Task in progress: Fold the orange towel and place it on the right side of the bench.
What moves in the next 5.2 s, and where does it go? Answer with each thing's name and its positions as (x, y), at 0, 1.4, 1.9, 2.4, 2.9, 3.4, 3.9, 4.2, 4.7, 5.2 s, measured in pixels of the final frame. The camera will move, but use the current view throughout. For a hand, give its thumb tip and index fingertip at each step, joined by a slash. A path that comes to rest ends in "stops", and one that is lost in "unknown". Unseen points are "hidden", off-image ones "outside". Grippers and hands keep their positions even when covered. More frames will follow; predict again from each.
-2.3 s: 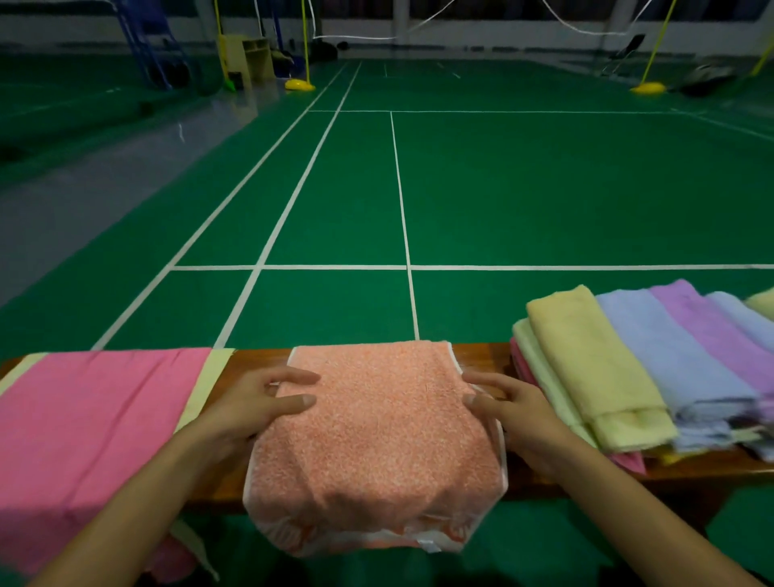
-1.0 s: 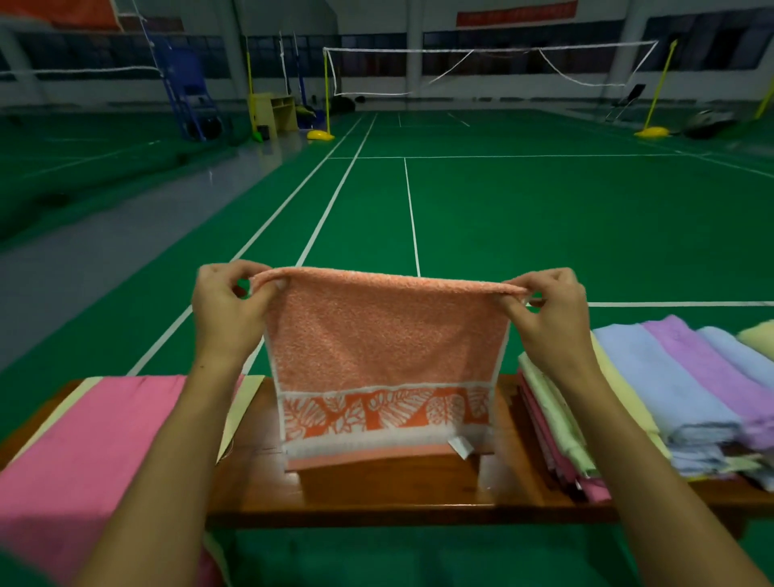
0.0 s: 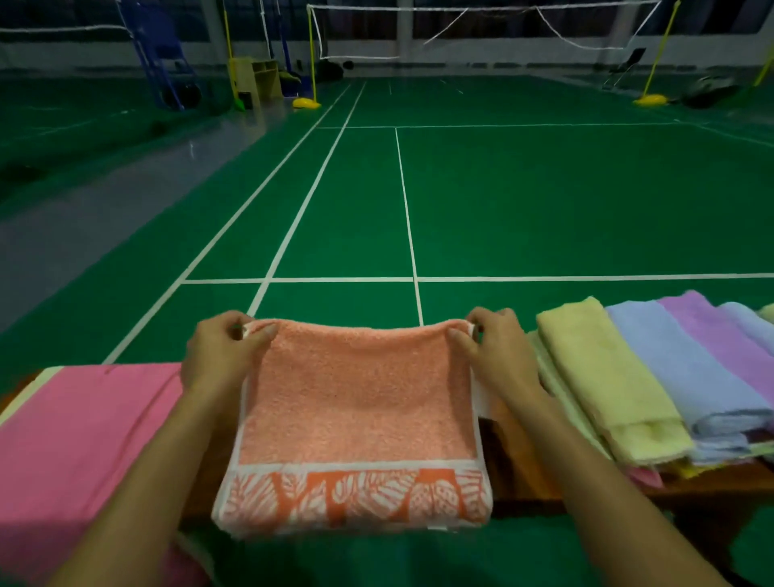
orange leaf-patterned towel: (357, 426) (357, 440) (351, 437) (352, 448) (363, 440) (383, 437) (385, 437) (397, 415) (419, 320) (428, 400)
left hand: (277, 321)/(265, 331) (396, 426)/(401, 409) (410, 421)/(443, 397) (398, 407)/(405, 399) (380, 388)/(383, 385) (396, 388)/(385, 383) (378, 371)/(363, 367) (394, 331)/(362, 330) (378, 239)/(357, 200) (366, 250)/(350, 251)
right hand: (453, 327)/(467, 333) (462, 437)/(472, 451) (434, 447)/(421, 431) (448, 473)/(453, 470) (451, 423)/(454, 428) (438, 386)/(438, 387) (450, 371)/(444, 367) (460, 340)/(454, 331) (483, 243)/(487, 233) (486, 249)/(500, 231)

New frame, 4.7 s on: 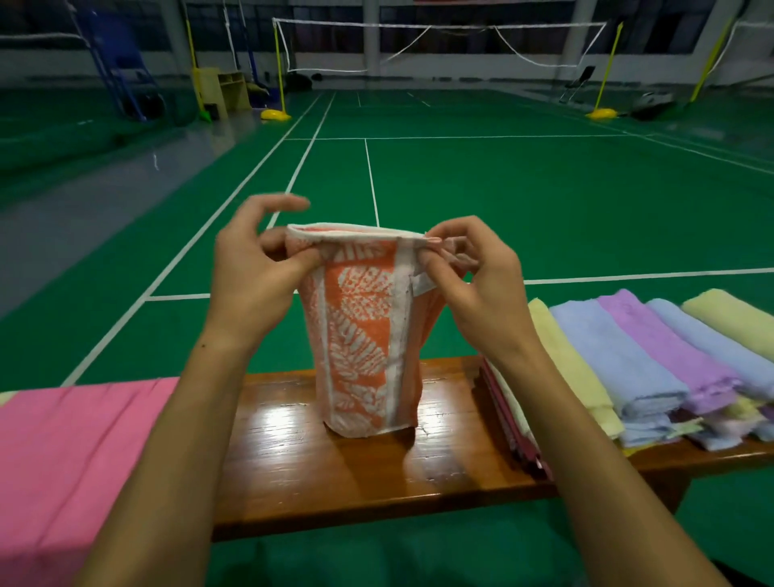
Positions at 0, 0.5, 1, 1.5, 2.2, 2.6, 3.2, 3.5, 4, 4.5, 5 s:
orange leaf-patterned towel: (366, 327) (374, 399) (367, 443) (362, 443) (361, 440) (364, 422) (363, 409) (365, 399) (377, 443) (365, 425) (366, 429)
left hand: (330, 252)/(309, 217) (315, 264)/(302, 265) (329, 338)/(316, 344) (318, 359)/(317, 334) (334, 471)/(337, 441) (337, 445)/(333, 428) (339, 453)/(337, 439) (339, 427)/(335, 428) (331, 468)/(343, 437) (320, 386)/(329, 376) (331, 389)/(319, 390)
right hand: (426, 254)/(429, 245) (426, 259)/(439, 243) (390, 333)/(396, 324) (396, 348)/(402, 332) (387, 447)/(389, 424) (387, 439)/(391, 424) (394, 448)/(396, 433) (400, 435)/(406, 429) (412, 425)/(412, 436) (403, 401)/(397, 383) (403, 396)/(408, 384)

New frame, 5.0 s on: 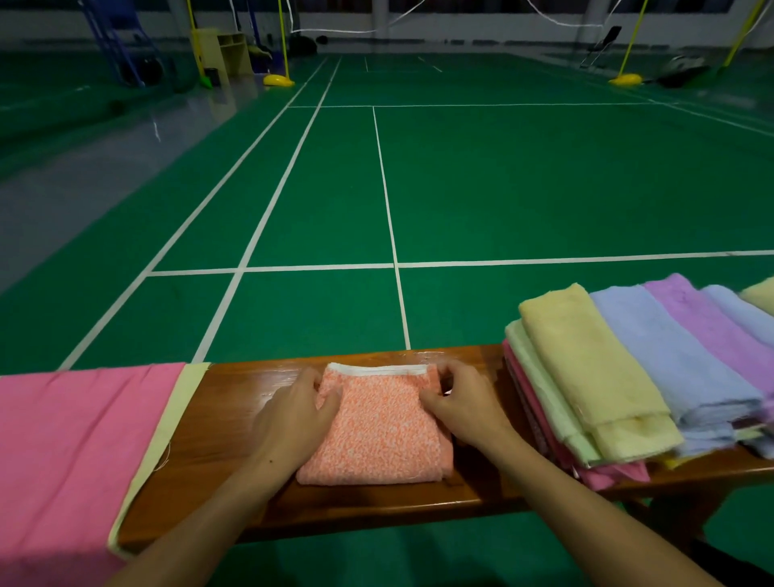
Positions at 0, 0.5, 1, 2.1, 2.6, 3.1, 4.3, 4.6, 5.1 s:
orange leaf-patterned towel: (377, 425) (376, 427) (374, 423) (384, 415) (378, 423) (372, 426) (376, 426) (451, 390) (493, 407)
left hand: (340, 382)/(326, 382) (369, 406)/(363, 368) (354, 422)/(354, 386) (335, 411)/(335, 411) (333, 399)/(315, 419) (366, 427)/(369, 391) (363, 387)/(343, 363) (438, 352)/(406, 327) (488, 407)/(474, 365)
right hand: (419, 390)/(424, 376) (398, 393)/(403, 363) (404, 417)/(404, 375) (422, 411)/(428, 406) (411, 394)/(429, 391) (405, 431)/(372, 381) (385, 428)/(396, 355) (466, 391)/(460, 356) (501, 405)/(507, 402)

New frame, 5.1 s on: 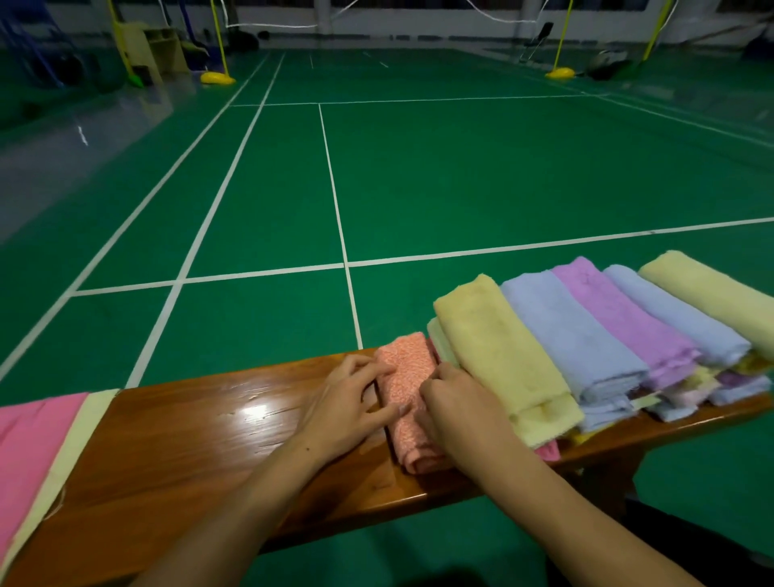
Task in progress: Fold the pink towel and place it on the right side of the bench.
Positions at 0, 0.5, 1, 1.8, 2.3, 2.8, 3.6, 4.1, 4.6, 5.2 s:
pink towel: (27, 466) (27, 466) (27, 466) (6, 534) (320, 454) (306, 464) (270, 471) (254, 469) (269, 423) (253, 404)
left hand: (408, 404)/(396, 363) (264, 396)/(258, 380) outside outside outside (193, 448)/(176, 421) (131, 419)/(141, 405) (74, 406)/(81, 393) (29, 323)/(32, 286) outside
right hand: (421, 400)/(429, 397) (342, 388)/(351, 368) outside (85, 454)/(83, 455) (344, 394)/(341, 392) (330, 397)/(347, 382) (325, 405)/(336, 392) (361, 374)/(363, 353) (378, 315)/(354, 272) (321, 262)/(315, 242)

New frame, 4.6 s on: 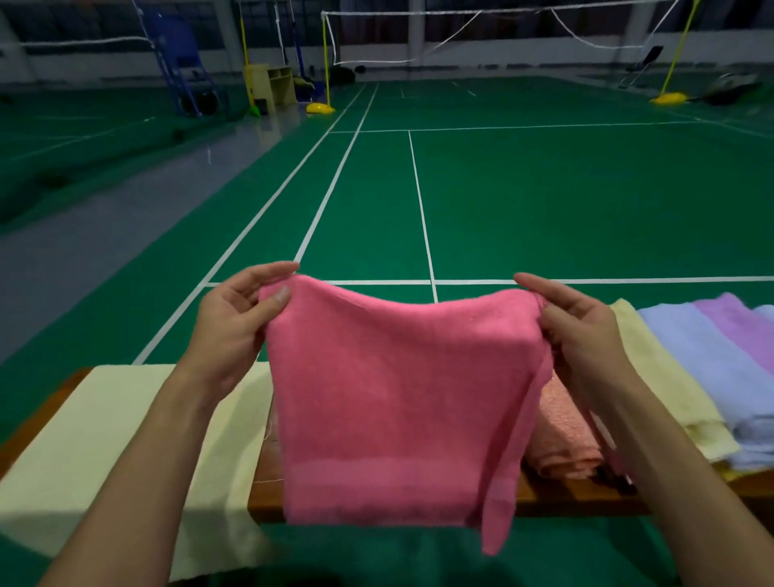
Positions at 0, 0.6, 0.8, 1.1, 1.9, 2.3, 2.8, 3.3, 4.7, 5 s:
pink towel: (403, 409) (399, 386) (400, 388) (404, 383) (406, 365) (407, 343) (408, 419) (389, 424) (388, 446) (383, 443)
left hand: (289, 297)/(293, 271) (275, 287)/(276, 217) (273, 301)/(288, 237) (257, 245)/(266, 230) (280, 277)/(280, 263) (266, 244)/(247, 233) (248, 263)/(251, 258) (300, 321)/(294, 331) (421, 460)/(411, 422) (412, 431)/(408, 401)
right hand: (533, 323)/(517, 284) (512, 272)/(497, 255) (507, 296)/(493, 268) (563, 258)/(539, 224) (538, 275)/(539, 259) (553, 240)/(560, 243) (557, 246)/(564, 261) (468, 324)/(480, 330) (475, 440)/(493, 445) (457, 438)/(459, 426)

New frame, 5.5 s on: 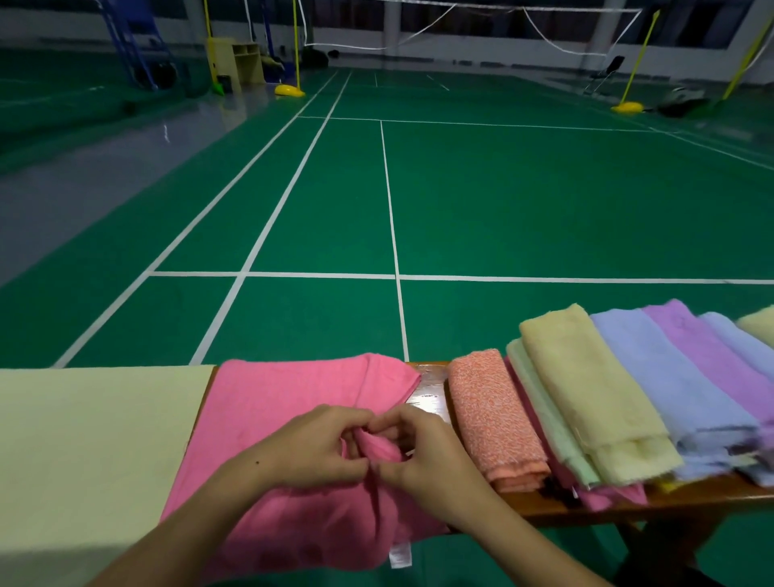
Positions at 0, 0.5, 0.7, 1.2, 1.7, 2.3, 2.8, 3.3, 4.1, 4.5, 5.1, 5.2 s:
pink towel: (308, 466) (302, 476) (301, 473) (310, 463) (303, 459) (312, 452) (346, 357) (372, 371) (368, 435) (366, 458) stops
left hand: (362, 464)/(379, 445) (341, 427)/(347, 416) (327, 431)/(340, 418) (343, 418)/(352, 408) (318, 410)/(324, 403) (310, 370)/(286, 371) (269, 248)/(250, 210) (281, 255)/(284, 263) (324, 327)/(316, 327) (313, 365)/(310, 334) (318, 494)/(324, 474) (319, 485)/(324, 457)
right hand: (374, 462)/(372, 430) (393, 499)/(402, 478) (399, 492)/(406, 484) (395, 416)/(396, 418) (381, 412)/(380, 408) (405, 376)/(403, 372) (414, 263)/(424, 229) (452, 270)/(464, 231) (406, 324)/(406, 307) (425, 352)/(416, 331) (417, 462)/(408, 453) (413, 461)/(403, 448)

